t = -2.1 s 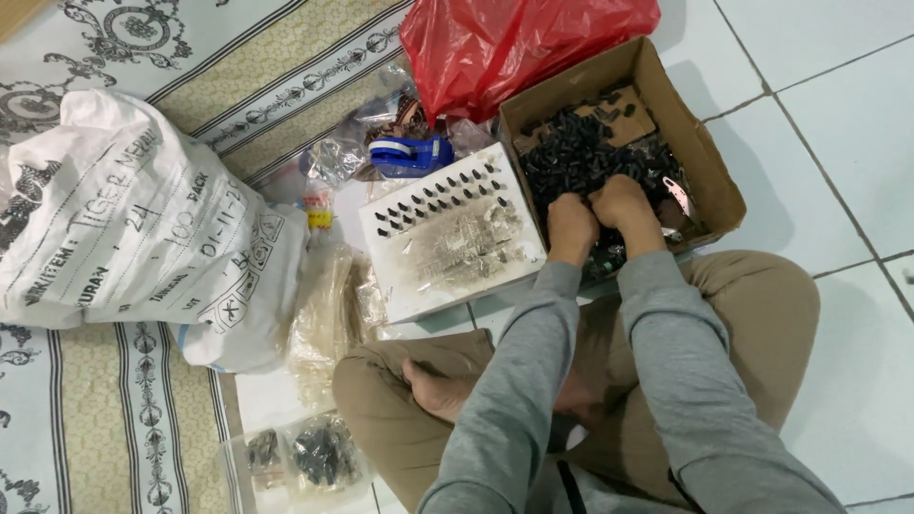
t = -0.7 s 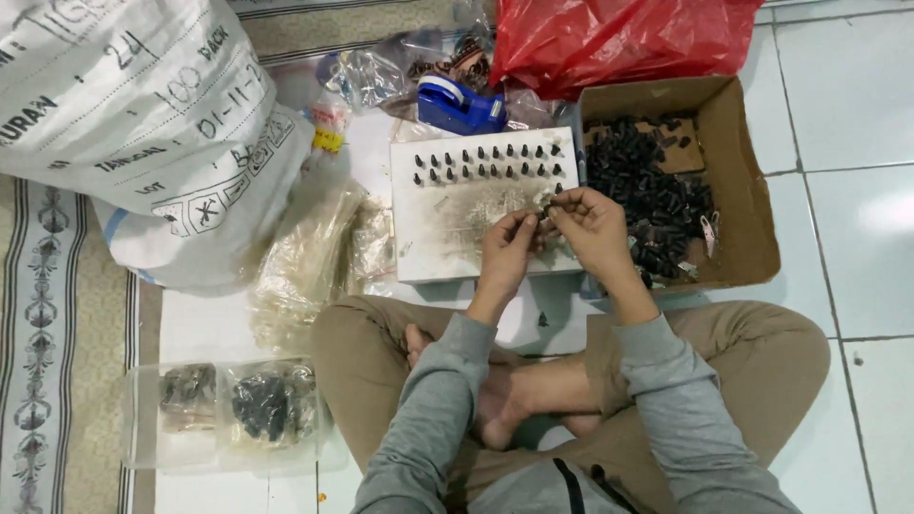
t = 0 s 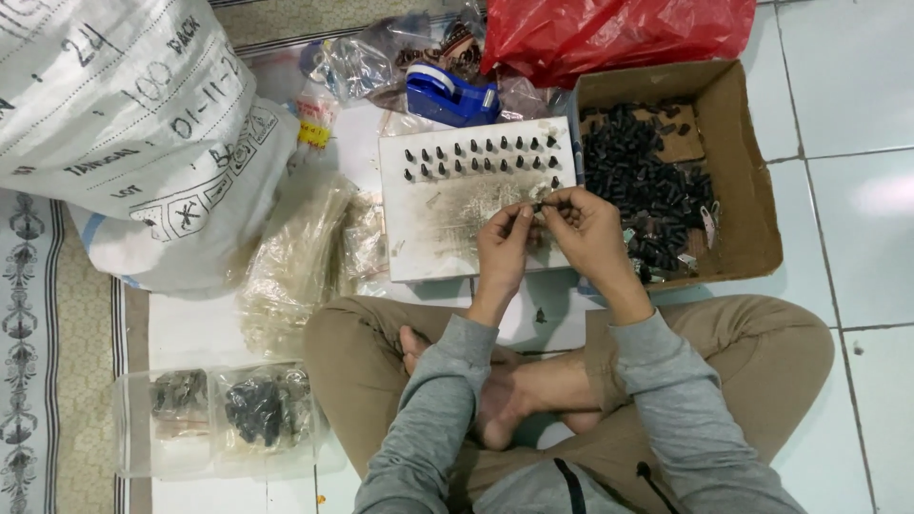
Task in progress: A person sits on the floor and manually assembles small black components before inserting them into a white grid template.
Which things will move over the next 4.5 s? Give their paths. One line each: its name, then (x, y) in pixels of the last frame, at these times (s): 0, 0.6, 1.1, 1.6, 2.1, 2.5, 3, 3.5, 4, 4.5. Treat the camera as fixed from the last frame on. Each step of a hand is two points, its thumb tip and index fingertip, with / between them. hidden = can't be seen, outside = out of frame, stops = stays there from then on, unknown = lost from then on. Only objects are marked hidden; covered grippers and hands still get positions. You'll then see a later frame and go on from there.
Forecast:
small black component: (537, 207) (537, 204) (532, 206) (538, 210) (540, 208) (536, 209) (537, 187) stops
left hand: (529, 207)/(534, 205) (529, 202)/(536, 200) (521, 204)/(529, 200) (529, 210)/(535, 207) (532, 210)/(534, 205) (538, 217)/(541, 206) (537, 189)/(536, 180) (537, 188)/(535, 178) (534, 191)/(530, 179) (533, 200)/(528, 179)

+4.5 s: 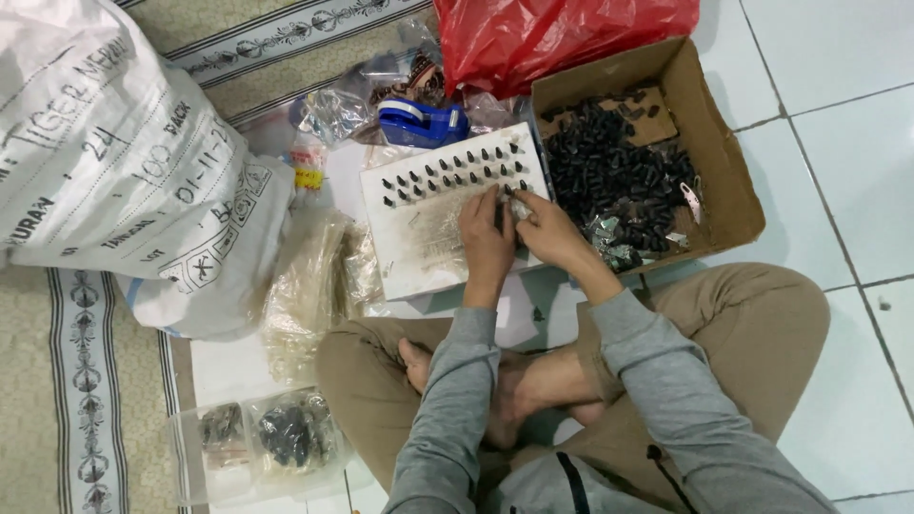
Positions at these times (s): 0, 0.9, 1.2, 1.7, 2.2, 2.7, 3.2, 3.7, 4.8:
left hand: (507, 205)/(498, 186) (623, 194)/(621, 180) (612, 166)/(624, 140) (619, 167)/(625, 168) (632, 160)/(636, 159) (625, 159)/(627, 154) (614, 166)/(618, 158) (620, 175)/(622, 172) (500, 231)/(505, 223)
right hand: (523, 224)/(516, 194) (678, 198)/(684, 193) (654, 172)/(655, 167) (647, 163)/(654, 164) (662, 155)/(664, 152) (640, 152)/(642, 154) (633, 159)/(633, 165) (652, 165)/(649, 178) (521, 222)/(516, 223)

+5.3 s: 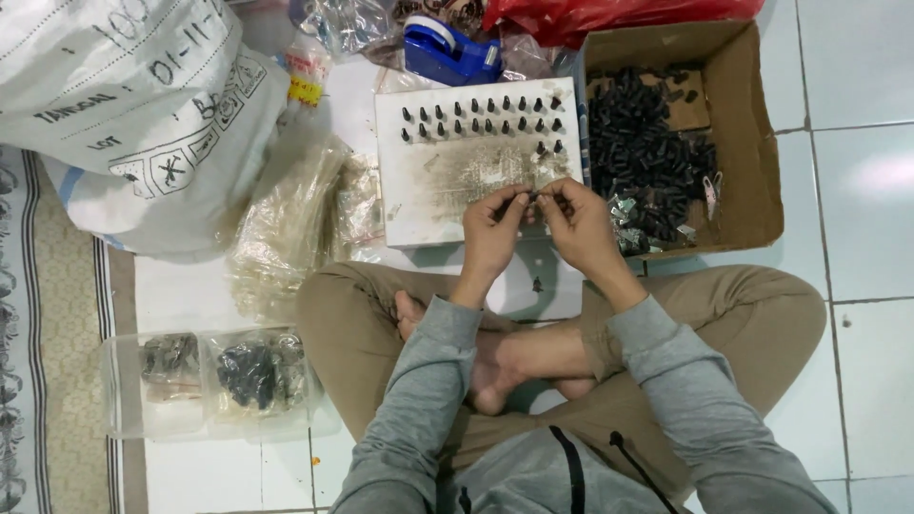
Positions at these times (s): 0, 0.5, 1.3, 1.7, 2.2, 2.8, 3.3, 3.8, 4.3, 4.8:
small black component: (533, 196) (534, 191) (531, 187) (522, 174) (517, 151) (517, 153) (524, 146) (521, 149) stops
left hand: (523, 194)/(527, 185) (524, 190)/(531, 182) (529, 192)/(533, 181) (526, 179)/(526, 170) (522, 155)/(519, 146) (524, 159)/(519, 149) (528, 152)/(521, 147) (528, 154)/(519, 147) (525, 158)/(521, 141) (528, 161)/(520, 154)
right hand: (541, 195)/(538, 198) (543, 191)/(538, 191) (539, 191)/(538, 186) (537, 195)/(532, 176) (533, 204)/(525, 161) (533, 205)/(526, 162) (531, 206)/(525, 166) stops

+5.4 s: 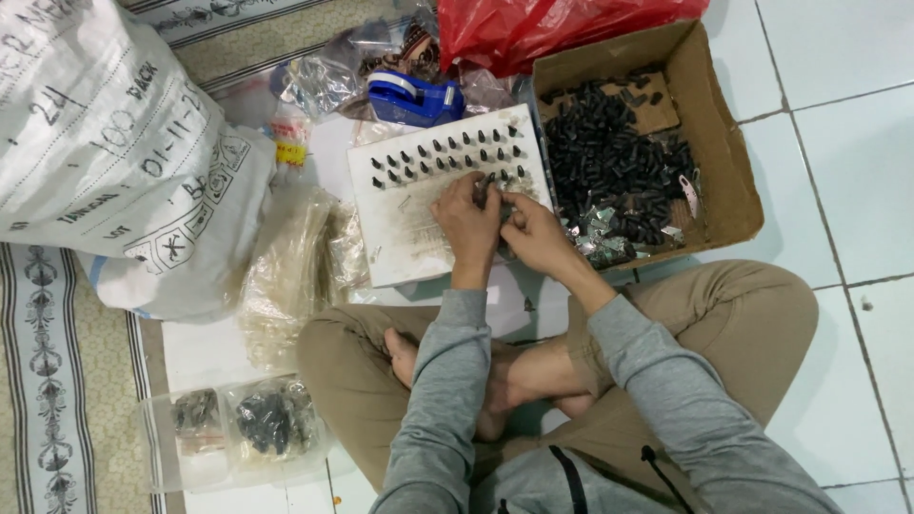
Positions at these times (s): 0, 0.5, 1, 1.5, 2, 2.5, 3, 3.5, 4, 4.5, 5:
left hand: (494, 188)/(484, 178) (487, 195)/(482, 184) (613, 219)/(609, 201) (585, 185)/(592, 174) (606, 194)/(619, 175) (604, 191)/(610, 179) (585, 190)/(589, 186) (474, 219)/(474, 207) (480, 218)/(479, 207) (488, 222)/(487, 211) (471, 215)/(469, 202)
right hand: (509, 228)/(499, 197) (509, 230)/(499, 211) (636, 178)/(640, 166) (626, 180)/(627, 171) (636, 175)/(634, 168) (628, 180)/(625, 177) (623, 146)/(618, 143) (500, 208)/(497, 203) (496, 212)/(492, 210) (497, 219)/(492, 220) (486, 217)/(486, 207)

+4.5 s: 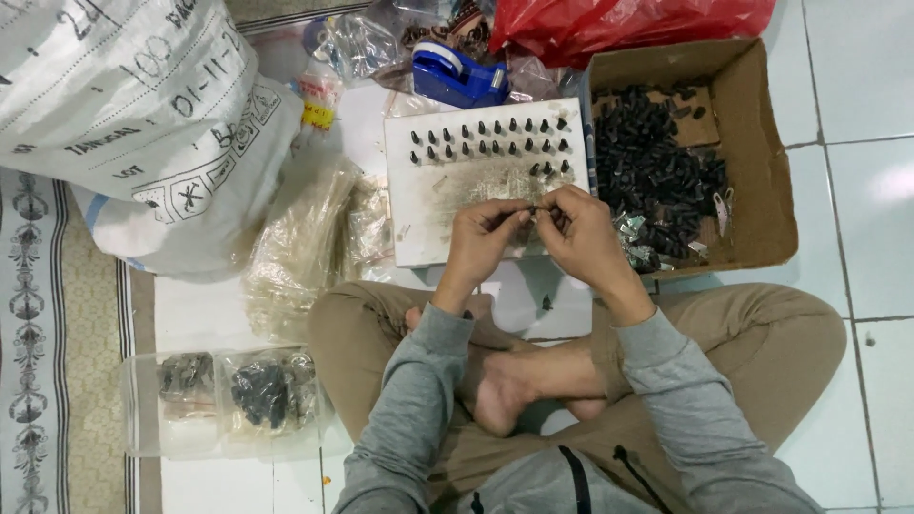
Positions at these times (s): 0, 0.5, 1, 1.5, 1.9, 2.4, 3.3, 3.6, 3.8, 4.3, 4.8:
small black component: (530, 211) (521, 201) (519, 206) (514, 170) (516, 171) (517, 171) (526, 173) stops
left hand: (529, 212)/(530, 201) (514, 203)/(514, 189) (516, 213)/(521, 198) (515, 176)/(517, 162) (516, 178)/(518, 165) (517, 181)/(515, 166) (616, 246)/(623, 242) (664, 209)/(665, 198) (661, 195)/(665, 185) (657, 192)/(672, 179) (662, 172)/(658, 172)
right hand: (542, 210)/(537, 210) (530, 207)/(531, 196) (529, 211)/(527, 202) (527, 222)/(524, 179) (526, 225)/(525, 177) (527, 225)/(525, 179) (623, 225)/(626, 204) (696, 216)/(698, 211) (686, 205)/(681, 201) (703, 193)/(691, 201) (704, 182)/(691, 187)

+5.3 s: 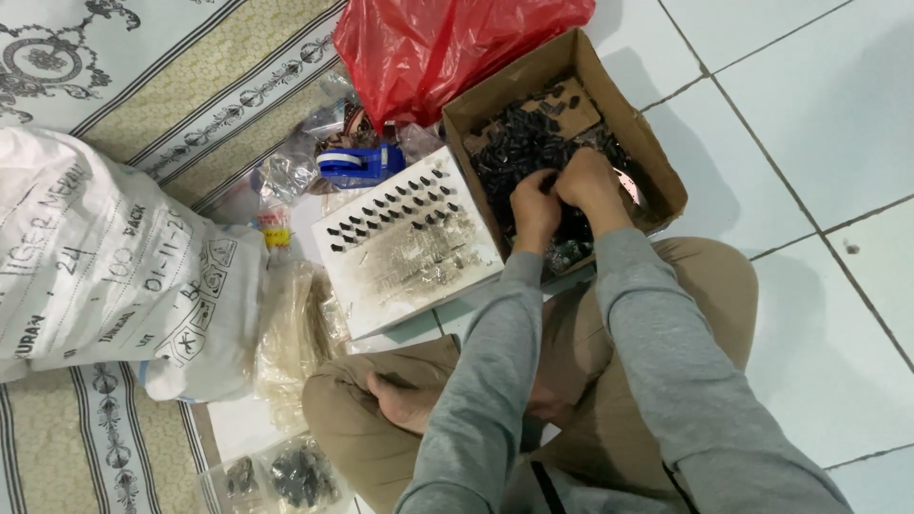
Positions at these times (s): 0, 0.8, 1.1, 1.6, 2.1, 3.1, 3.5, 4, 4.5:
small black component: hidden hidden (418, 253) (401, 262) (409, 265) (402, 260) (393, 255) (385, 237) (389, 238)
left hand: (552, 185)/(555, 168) (519, 198)/(521, 185) (419, 261)/(419, 250) (401, 268)/(399, 258) (406, 269)/(406, 259) (401, 266)/(398, 252) (392, 263)/(390, 253) (387, 243)/(383, 233) (390, 244)/(385, 236)
right hand: (567, 178)/(570, 186) (534, 149)/(533, 154) (443, 227)/(437, 226) (410, 255)/(408, 257) (418, 265)/(416, 264) (410, 257)/(407, 253) (414, 262)/(409, 250) (414, 276)/(394, 239) (418, 275)/(398, 240)

